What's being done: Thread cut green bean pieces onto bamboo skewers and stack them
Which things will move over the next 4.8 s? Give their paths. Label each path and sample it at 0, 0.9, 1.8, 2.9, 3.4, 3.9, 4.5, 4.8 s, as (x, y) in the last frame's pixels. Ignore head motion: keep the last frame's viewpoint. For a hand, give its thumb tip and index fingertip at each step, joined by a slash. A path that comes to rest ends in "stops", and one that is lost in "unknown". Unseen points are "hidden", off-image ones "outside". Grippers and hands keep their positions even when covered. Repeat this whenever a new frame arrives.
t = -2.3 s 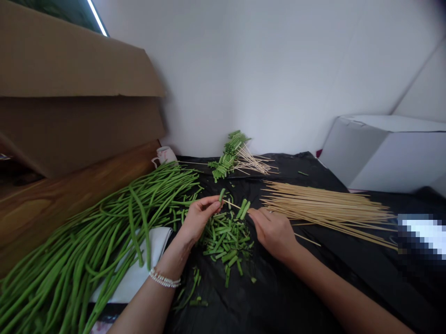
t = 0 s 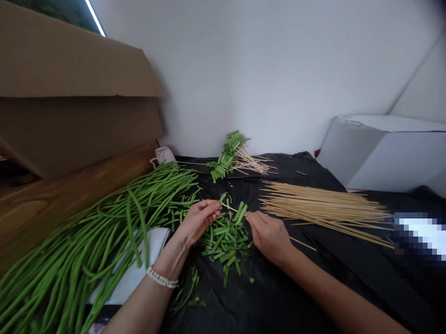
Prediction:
cut green bean piece: (222, 199) (234, 214) hidden hidden hidden hidden hidden hidden
cut green bean piece: hidden hidden hidden (219, 198) (222, 200) (230, 213) hidden hidden
left hand: (221, 204)/(220, 204) (233, 215)/(232, 215) (223, 231)/(220, 226) (219, 205)/(220, 200) (222, 209)/(220, 204) (229, 219)/(228, 214) (221, 233)/(220, 230) (221, 215)/(220, 213)

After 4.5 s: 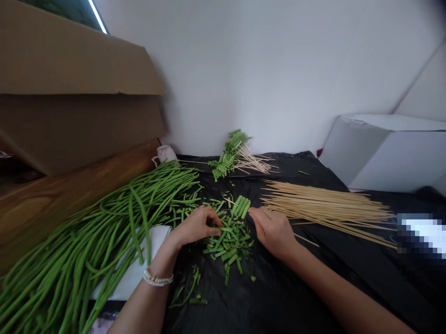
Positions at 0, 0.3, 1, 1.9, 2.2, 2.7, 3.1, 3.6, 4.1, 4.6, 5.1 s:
cut green bean piece: hidden (222, 208) (221, 197) (223, 200) (232, 210) hidden hidden hidden hidden hidden hidden
cut green bean piece: hidden hidden hidden hidden hidden hidden hidden (218, 198) (221, 198) (225, 205) (221, 197)
left hand: (222, 232)/(222, 228) (222, 214)/(222, 211) (220, 203)/(223, 198) (224, 207)/(224, 205) (228, 211)/(228, 211) (223, 225)/(228, 223) (224, 213)/(226, 213) (219, 203)/(218, 196) (221, 204)/(220, 195) (226, 214)/(227, 203) (223, 205)/(223, 199)

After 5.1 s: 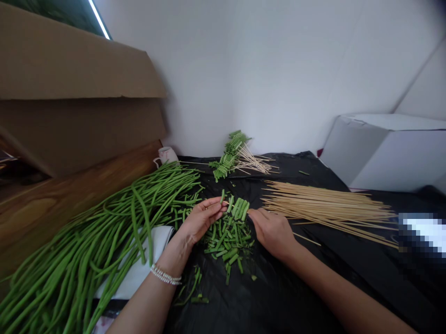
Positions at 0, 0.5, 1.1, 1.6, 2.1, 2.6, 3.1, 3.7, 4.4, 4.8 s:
cut green bean piece: hidden hidden hidden hidden hidden (221, 215) (220, 200) stops
left hand: (224, 205)/(224, 200) (224, 205)/(224, 200) (224, 207)/(221, 204) (225, 210)/(223, 208) (221, 205)/(220, 206) (216, 219)/(216, 220) (222, 205)/(218, 203) stops

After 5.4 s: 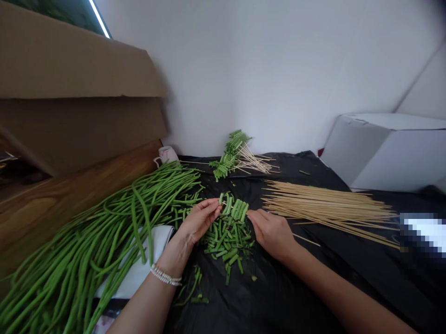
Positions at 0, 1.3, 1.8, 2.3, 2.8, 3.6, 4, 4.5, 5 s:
bamboo skewer with green bean pieces: (240, 211) (237, 210) (237, 207) (241, 201) (241, 200) (237, 206) stops
left hand: (220, 204)/(220, 200) (221, 206)/(218, 203) (220, 202)/(219, 200) (216, 216)/(220, 214) (216, 201)/(217, 196) (219, 202)/(219, 197) (217, 199)/(216, 197) (219, 201)/(216, 199) (220, 201)/(217, 201)
right hand: (253, 219)/(247, 218) (254, 220)/(247, 220) (254, 216)/(248, 217) (256, 212)/(251, 212) (256, 212)/(251, 210) (253, 216)/(247, 216) (253, 216)/(248, 216) (253, 218)/(246, 218) (253, 219)/(246, 220)

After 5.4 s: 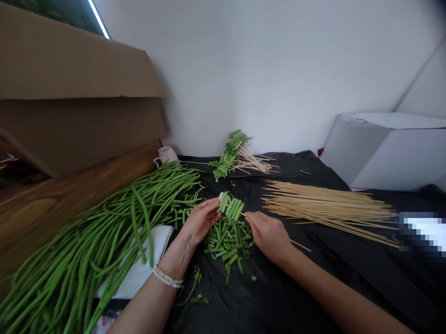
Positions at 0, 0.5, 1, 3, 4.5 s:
bamboo skewer with green bean pieces: (234, 209) (232, 209) (232, 208) (359, 151) (313, 167)
left hand: (220, 202)/(219, 200) (218, 203)/(217, 201) (220, 204)/(219, 202) (230, 209)/(233, 208) (211, 197)/(212, 196)
right hand: (250, 220)/(243, 220) (252, 221)/(246, 222) (251, 220)/(245, 222) (322, 169)/(320, 167) (267, 181)/(265, 184)

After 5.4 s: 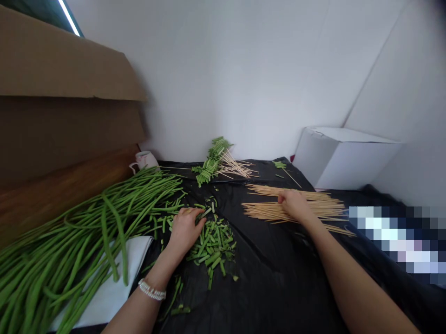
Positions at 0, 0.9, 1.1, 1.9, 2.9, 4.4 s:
right hand: (286, 200)/(280, 202) (289, 198)/(282, 198) (285, 198)/(281, 199) (279, 200)/(279, 204) (277, 200)/(278, 203) (246, 213)/(238, 206)

